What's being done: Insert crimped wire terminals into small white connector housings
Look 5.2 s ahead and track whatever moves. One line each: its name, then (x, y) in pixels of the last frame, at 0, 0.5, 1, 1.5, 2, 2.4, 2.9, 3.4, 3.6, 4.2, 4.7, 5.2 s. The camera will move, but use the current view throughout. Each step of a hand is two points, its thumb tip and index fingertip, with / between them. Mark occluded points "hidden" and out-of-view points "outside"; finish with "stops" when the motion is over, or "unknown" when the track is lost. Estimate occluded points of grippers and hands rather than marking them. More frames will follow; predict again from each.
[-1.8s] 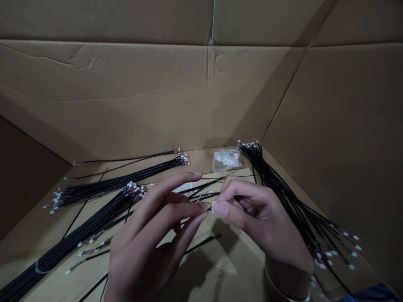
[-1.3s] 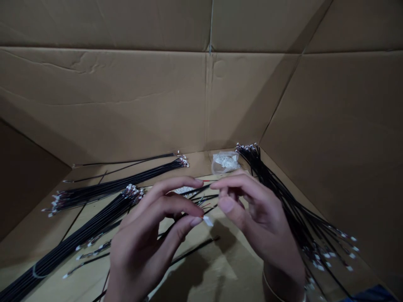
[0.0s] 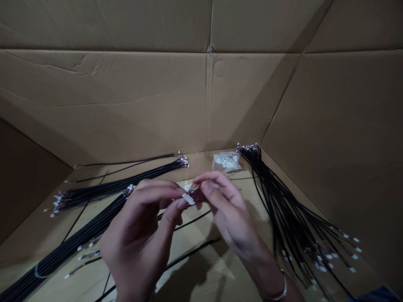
small white connector housing: (188, 199) (190, 191) (180, 181) (180, 184) (179, 185) (183, 185) (187, 185) (199, 193) (204, 197) (220, 209) (213, 199) (210, 195)
black cable with colored crimped wires: (161, 215) (169, 213) (169, 227) (171, 228) (169, 228) (171, 227) (170, 230) (136, 258) (139, 258) (126, 276) (127, 273) (119, 277)
left hand: (177, 194)/(184, 198) (183, 194)/(182, 190) (185, 199)/(198, 195) (188, 199)/(200, 200) (187, 202)/(198, 202) (190, 199)/(202, 199) (197, 201)/(206, 208) (203, 200)/(209, 205) (210, 204)/(217, 203) (204, 232)/(218, 217) (196, 205)/(205, 216) (201, 199)/(204, 213)
right hand: (198, 184)/(195, 185) (203, 191)/(202, 197) (204, 189)/(203, 195) (202, 196)/(198, 199) (202, 194)/(201, 198) (209, 196)/(202, 202) (204, 194)/(204, 204) (213, 176)/(216, 191) (206, 179)/(213, 198) (211, 198)/(213, 216) (206, 194)/(210, 208) (205, 195)/(210, 204)

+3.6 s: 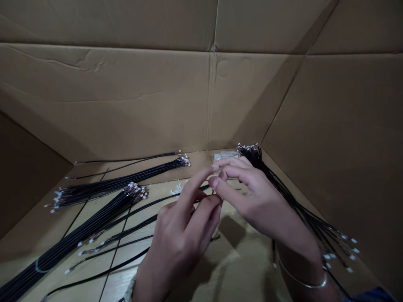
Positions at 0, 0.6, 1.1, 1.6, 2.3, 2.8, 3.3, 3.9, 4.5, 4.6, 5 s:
small white connector housing: (208, 194) (224, 206) (217, 196) (214, 192) (211, 191) (211, 192) (211, 194) (209, 195) (207, 196) (206, 196) (202, 196)
black cable with colored crimped wires: (145, 252) (133, 268) (133, 265) (125, 269) (134, 257) (136, 252) (135, 247) (131, 248) (125, 250) (124, 251) (119, 255)
left hand: (213, 201)/(221, 200) (207, 229)/(222, 214) (200, 202)/(209, 213) (204, 196)/(208, 210) (208, 195)/(204, 209) (212, 196)/(206, 209) (210, 201)/(206, 210) (209, 200)/(203, 212) (206, 202)/(200, 214) (206, 203)/(201, 214) (204, 202)/(199, 217)
right hand: (210, 177)/(216, 195) (215, 195)/(217, 212) (210, 192)/(214, 205) (209, 192)/(214, 201) (207, 187)/(214, 201) (205, 188)/(214, 200) (205, 190)/(215, 202) (203, 192)/(214, 206) (201, 193)/(211, 206) (201, 193)/(211, 207) (194, 197)/(210, 206)

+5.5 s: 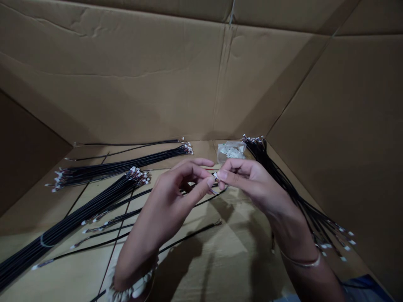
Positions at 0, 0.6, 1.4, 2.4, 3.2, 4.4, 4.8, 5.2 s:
small white connector housing: (216, 175) (224, 172) (224, 176) (217, 178) (209, 179) (224, 173) (224, 172) (225, 176)
black cable with colored crimped wires: (127, 234) (144, 228) (139, 229) (126, 241) (110, 248) (132, 234) (148, 227) (148, 227)
left hand: (216, 178)/(214, 190) (217, 179)/(222, 184) (220, 176)/(222, 189) (210, 182)/(212, 197) (207, 182)/(206, 189) (221, 179)/(218, 186) (220, 177)/(222, 183) (221, 176)/(223, 184)
right hand: (211, 176)/(222, 188) (222, 166)/(228, 184) (222, 168)/(230, 188) (216, 172)/(221, 188) (209, 172)/(214, 187) (219, 170)/(228, 183) (221, 171)/(229, 182) (221, 177)/(227, 187)

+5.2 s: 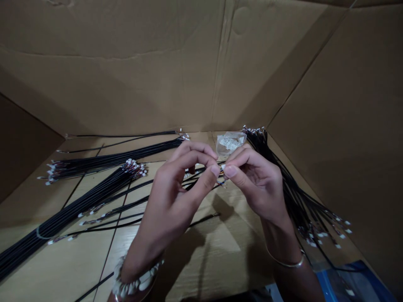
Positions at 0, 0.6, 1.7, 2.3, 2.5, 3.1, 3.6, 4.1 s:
small white connector housing: (224, 167) (217, 177) (226, 173) (233, 157) (233, 157) (234, 158) (244, 170) (239, 166)
black cable with colored crimped wires: (137, 222) (109, 229) (135, 225) (145, 215) (153, 210) (153, 213) (155, 218) (166, 217)
left hand: (220, 167)/(222, 176) (214, 183)/(217, 193) (221, 175)/(221, 188) (220, 176)/(230, 177) (215, 176)/(228, 177) (220, 175)/(230, 181) (232, 177)/(231, 192) (228, 172)/(232, 180)
right hand: (219, 168)/(226, 179) (213, 178)/(222, 187) (223, 171)/(232, 185) (233, 155)/(237, 164) (245, 172)/(245, 175) (238, 173)/(240, 178) (244, 167)/(246, 157) (234, 163)/(240, 172)

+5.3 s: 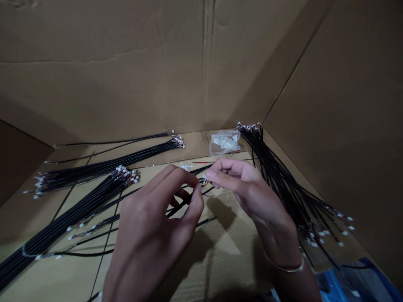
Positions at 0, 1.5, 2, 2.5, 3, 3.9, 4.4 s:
small white connector housing: (206, 176) (210, 175) (210, 174) (210, 170) (211, 167) (208, 170) (210, 171)
black cable with colored crimped wires: (113, 251) (113, 249) (117, 246) (130, 238) (136, 233) (122, 239) (126, 239)
left hand: (203, 191)/(202, 197) (201, 186)/(203, 193) (198, 181)/(205, 185) (200, 176)/(203, 178) (199, 173)/(206, 175) (199, 182)/(206, 187) (202, 180)/(209, 185)
right hand: (198, 176)/(209, 179) (200, 172)/(211, 177) (200, 173)/(212, 179) (202, 163)/(213, 175) (206, 156)/(223, 180) (200, 164)/(218, 182) (200, 168)/(219, 183)

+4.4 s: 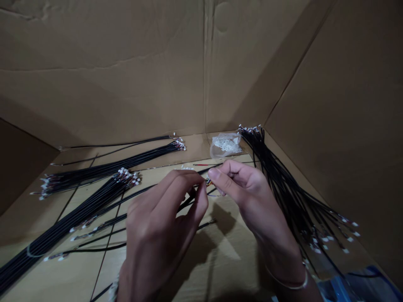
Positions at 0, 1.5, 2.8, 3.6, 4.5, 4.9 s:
small white connector housing: (208, 176) (212, 170) (216, 185) (209, 187) (202, 192) (200, 192)
black cable with colored crimped wires: (125, 244) (105, 252) (111, 259) (92, 263) (85, 263) (85, 265)
left hand: (200, 185)/(208, 190) (196, 190)/(206, 196) (221, 192)/(205, 193) (206, 198)/(196, 211) (203, 199)/(191, 217) (199, 197)/(190, 217)
right hand: (199, 173)/(217, 188) (213, 175)/(215, 183) (208, 180)/(217, 192) (200, 190)/(219, 198) (195, 192)/(213, 204) (193, 192)/(208, 203)

